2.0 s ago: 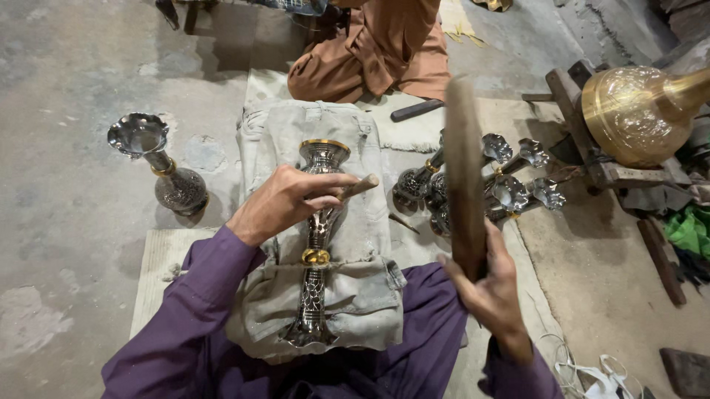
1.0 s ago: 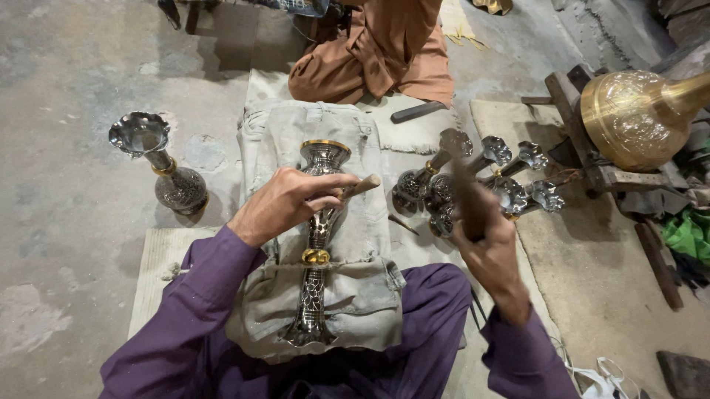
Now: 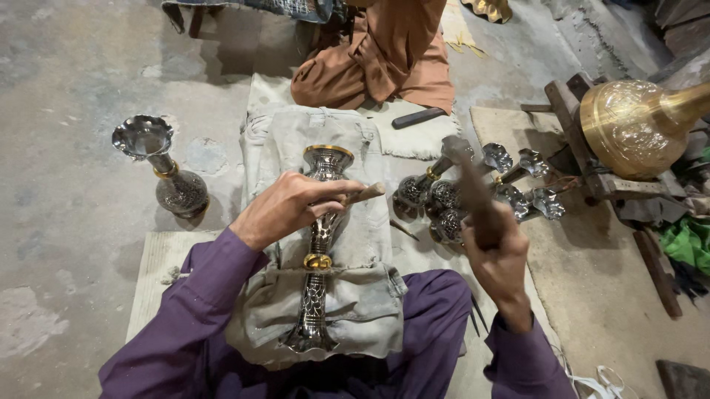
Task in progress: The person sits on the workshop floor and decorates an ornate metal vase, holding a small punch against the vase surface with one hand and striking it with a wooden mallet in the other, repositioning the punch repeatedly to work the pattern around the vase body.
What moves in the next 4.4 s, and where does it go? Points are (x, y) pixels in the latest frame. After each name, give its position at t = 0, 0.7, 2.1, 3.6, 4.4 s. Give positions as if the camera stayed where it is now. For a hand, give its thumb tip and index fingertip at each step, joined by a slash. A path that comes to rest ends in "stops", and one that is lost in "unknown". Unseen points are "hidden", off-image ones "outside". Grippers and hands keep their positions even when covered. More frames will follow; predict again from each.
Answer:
flat wooden mallet: (475, 196) (430, 207) (434, 206) (427, 203) (491, 156)
right hand: (462, 224)/(475, 201) (461, 235)/(468, 211) (471, 229)/(478, 205) (461, 241)/(459, 218) (434, 236)/(453, 218)

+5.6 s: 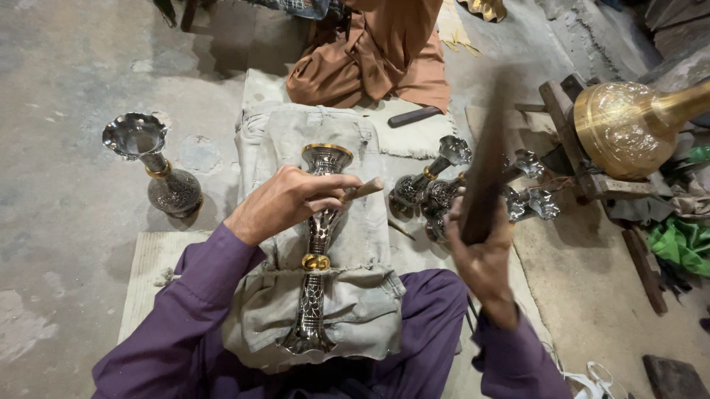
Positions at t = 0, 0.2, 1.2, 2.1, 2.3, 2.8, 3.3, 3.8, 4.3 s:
flat wooden mallet: (488, 161) (442, 168) (406, 183) (448, 180) (424, 179) (427, 177) (420, 176) (411, 179) (405, 194)
right hand: (442, 220)/(457, 190) (447, 224)/(460, 193) (446, 233)/(454, 203) (442, 233)/(455, 203) (448, 232)/(458, 204) (450, 227)/(461, 201) (458, 224)/(467, 198) (458, 229)/(461, 204) (447, 234)/(452, 211)

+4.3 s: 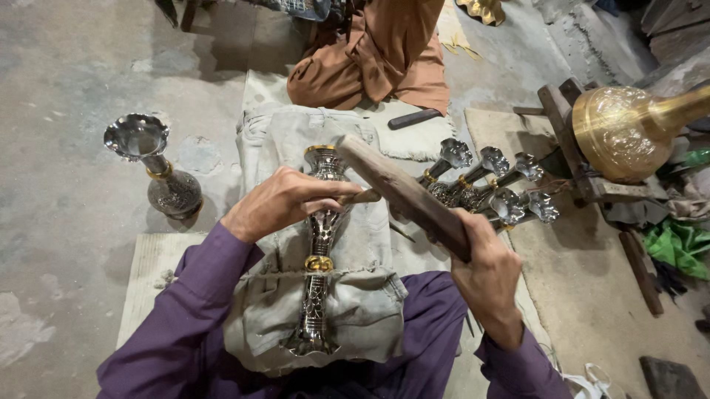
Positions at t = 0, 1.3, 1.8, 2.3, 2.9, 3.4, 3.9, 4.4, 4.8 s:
flat wooden mallet: (406, 196) (421, 172) (447, 150) (423, 162) (471, 138) (474, 150) (466, 129) (451, 143) (408, 170)
small engraving punch: (358, 198) (345, 179) (345, 182) (345, 177) (343, 175) (341, 174) (340, 175) (335, 175) (332, 178)
left hand: (338, 216)/(359, 187) (330, 198)/(344, 168) (329, 200)/(343, 172) (328, 196)/(341, 170) (326, 194)/(337, 167) (326, 194)/(336, 165) (323, 193)/(335, 165) (320, 195)/(330, 167) (318, 194)/(327, 167)
right hand: (448, 237)/(453, 214) (443, 223)/(462, 185) (457, 205)/(463, 160) (464, 200)/(465, 161) (463, 197)/(468, 156) (470, 198)/(476, 156) (475, 196)/(484, 148) (470, 195)/(467, 147) (473, 200)/(448, 153)

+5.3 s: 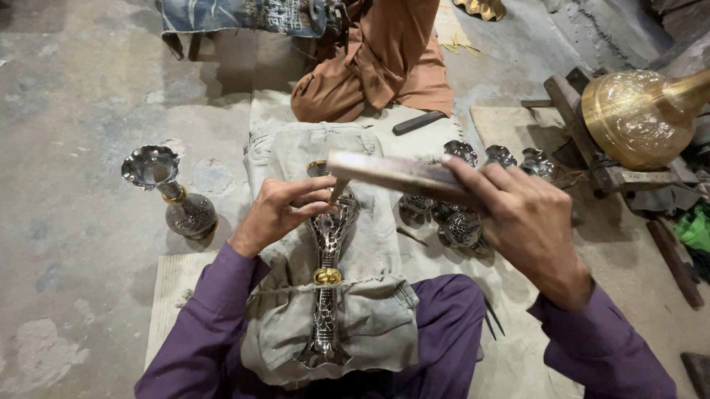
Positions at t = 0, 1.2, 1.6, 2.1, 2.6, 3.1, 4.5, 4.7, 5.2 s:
flat wooden mallet: (415, 177) (467, 160) (419, 182) (443, 159) (458, 145) (463, 155) hidden hidden hidden
small engraving punch: (338, 190) (341, 192) (341, 194) (339, 191) (339, 190) (342, 189) (221, 308) (232, 305) (221, 286)
left hand: (326, 205)/(333, 178) (326, 209)/(336, 183) (326, 209)/(337, 183) (325, 207)/(336, 181) (325, 206)/(335, 180) (326, 208)/(339, 178) (233, 331)/(222, 299) (241, 328)/(232, 296) (235, 311)/(224, 280)
right hand: (480, 197)/(459, 155) (471, 201)/(472, 156) (482, 199)/(471, 157) (474, 195)/(470, 150) (481, 197)/(473, 152) (479, 200)/(470, 158) (415, 337)/(424, 337) (346, 371)/(358, 342) (341, 358)/(340, 334)

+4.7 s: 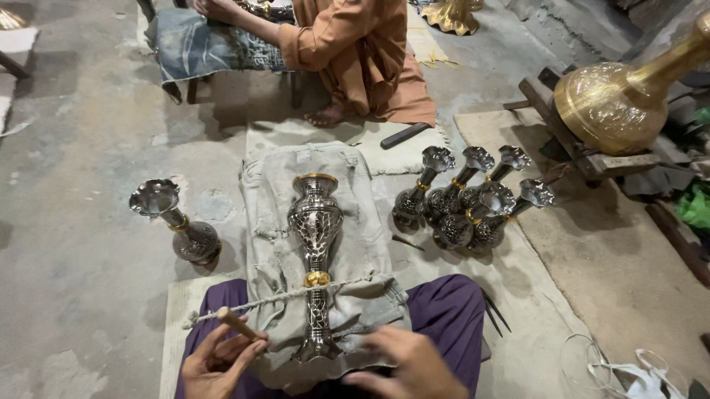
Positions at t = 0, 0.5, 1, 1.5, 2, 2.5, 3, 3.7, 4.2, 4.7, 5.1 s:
flat wooden mallet: hidden hidden (406, 390) (442, 258) (425, 184) (411, 184) (424, 184) (420, 184) (418, 201) (418, 198) (427, 190)
small engraving punch: (242, 327) (230, 308) (273, 207) (326, 193) (334, 196) (337, 194) (339, 197) stops
left hand: (252, 349)/(242, 319) (244, 331)/(232, 302) (283, 228)/(267, 192) (325, 216)/(324, 186) (324, 219)/(332, 188) (326, 218)/(333, 187) (326, 219)/(334, 190) (326, 218)/(336, 188) stops
right hand: (353, 379)/(364, 350) (348, 367)/(345, 344) outside/(411, 357) (441, 314)/(459, 282) (429, 242)/(441, 198) (443, 221)/(441, 175) (439, 224)/(440, 177) (443, 229)/(451, 182) (444, 225)/(441, 188) (445, 225)/(441, 186) (447, 223)/(450, 182)

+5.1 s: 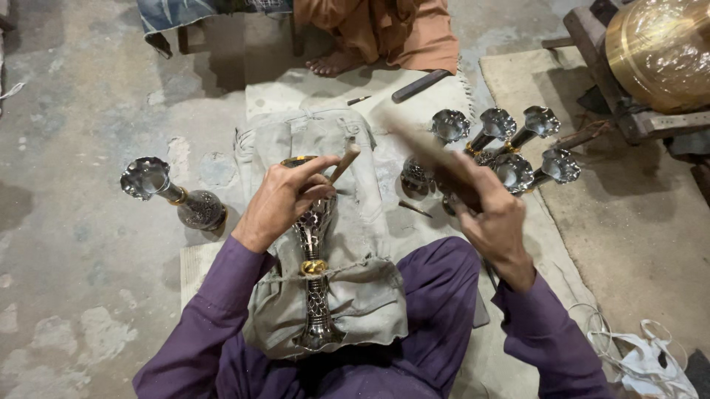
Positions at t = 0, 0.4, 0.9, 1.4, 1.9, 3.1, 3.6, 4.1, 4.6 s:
flat wooden mallet: (435, 158) (420, 173) (444, 181) (421, 174) (436, 174) (450, 164) (429, 165) (429, 160) (423, 165)
left hand: (328, 189)/(337, 155) (328, 191)/(337, 159) (330, 193)/(340, 157) (332, 194)/(343, 158) (338, 193)/(346, 161) (337, 193)/(352, 160) (333, 189)/(343, 157) stops
right hand: (454, 193)/(460, 150) (450, 197)/(449, 157) (452, 198)/(449, 161) (449, 207)/(451, 168) (447, 214)/(453, 168) (456, 204)/(465, 162) (462, 198)/(458, 157) (460, 193)/(459, 153) (452, 196)/(452, 157)

